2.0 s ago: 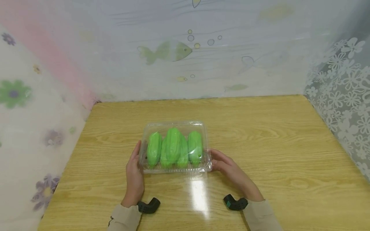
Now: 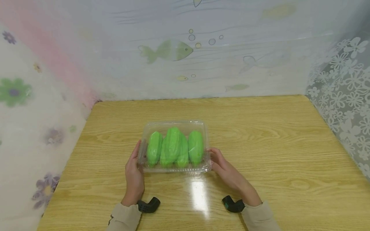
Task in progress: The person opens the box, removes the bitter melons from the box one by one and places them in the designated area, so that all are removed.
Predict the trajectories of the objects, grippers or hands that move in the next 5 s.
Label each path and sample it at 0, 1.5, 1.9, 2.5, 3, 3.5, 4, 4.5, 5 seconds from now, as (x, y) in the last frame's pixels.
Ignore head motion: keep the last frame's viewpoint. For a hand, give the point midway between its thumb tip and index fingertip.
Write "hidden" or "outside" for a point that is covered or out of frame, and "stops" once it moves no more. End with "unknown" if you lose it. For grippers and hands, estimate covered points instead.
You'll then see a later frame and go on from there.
clear plastic clamshell box: (175, 147) (175, 145) (174, 146) (173, 146) (176, 152) stops
left hand: (136, 148) (135, 148) (137, 148) (137, 149) (138, 157) stops
right hand: (207, 156) (205, 155) (199, 159) (198, 163) (202, 174) (204, 170) (209, 155) (205, 151) (203, 149)

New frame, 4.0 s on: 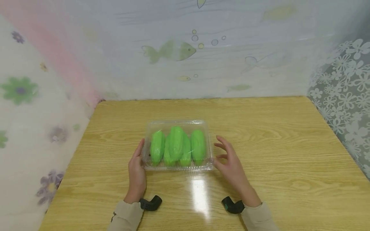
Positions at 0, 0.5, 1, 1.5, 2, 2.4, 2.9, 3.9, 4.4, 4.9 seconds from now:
left hand: (139, 147) (140, 147) (140, 147) (139, 145) (145, 149) (148, 152) (146, 148) (142, 151) stops
right hand: (211, 148) (207, 144) (204, 141) (202, 141) stops

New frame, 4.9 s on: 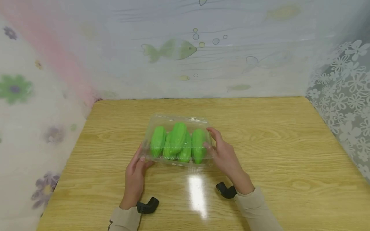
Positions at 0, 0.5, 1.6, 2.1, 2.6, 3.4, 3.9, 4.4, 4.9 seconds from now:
clear plastic clamshell box: (178, 141) (179, 141) (181, 143) (182, 148) (182, 148) (182, 143) (183, 140) (182, 137) (183, 136)
right hand: (203, 136) (204, 134) (207, 133) (208, 131) (210, 128) (214, 121) (213, 112) (211, 107) (210, 108)

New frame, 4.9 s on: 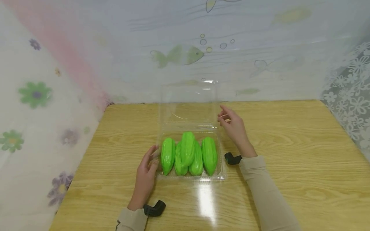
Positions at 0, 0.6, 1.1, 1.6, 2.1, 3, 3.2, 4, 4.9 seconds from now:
right hand: (217, 112) (216, 114) (215, 117) (215, 118) (218, 117) (225, 119) (224, 120) (214, 123) (199, 131)

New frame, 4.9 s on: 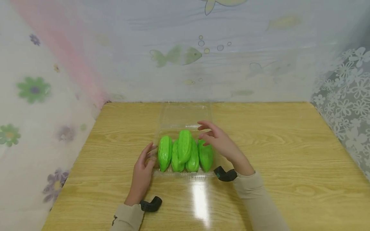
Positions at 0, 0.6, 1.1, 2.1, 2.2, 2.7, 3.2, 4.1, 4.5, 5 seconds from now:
green bitter melon: (185, 146) (185, 146) (181, 148) (175, 149) (175, 148) (184, 145) (199, 135) (216, 131) (219, 131) (225, 130)
right hand: (196, 128) (189, 134) (181, 140) (174, 147) (175, 146) (185, 140) (201, 130) (219, 124) (222, 124) (228, 124)

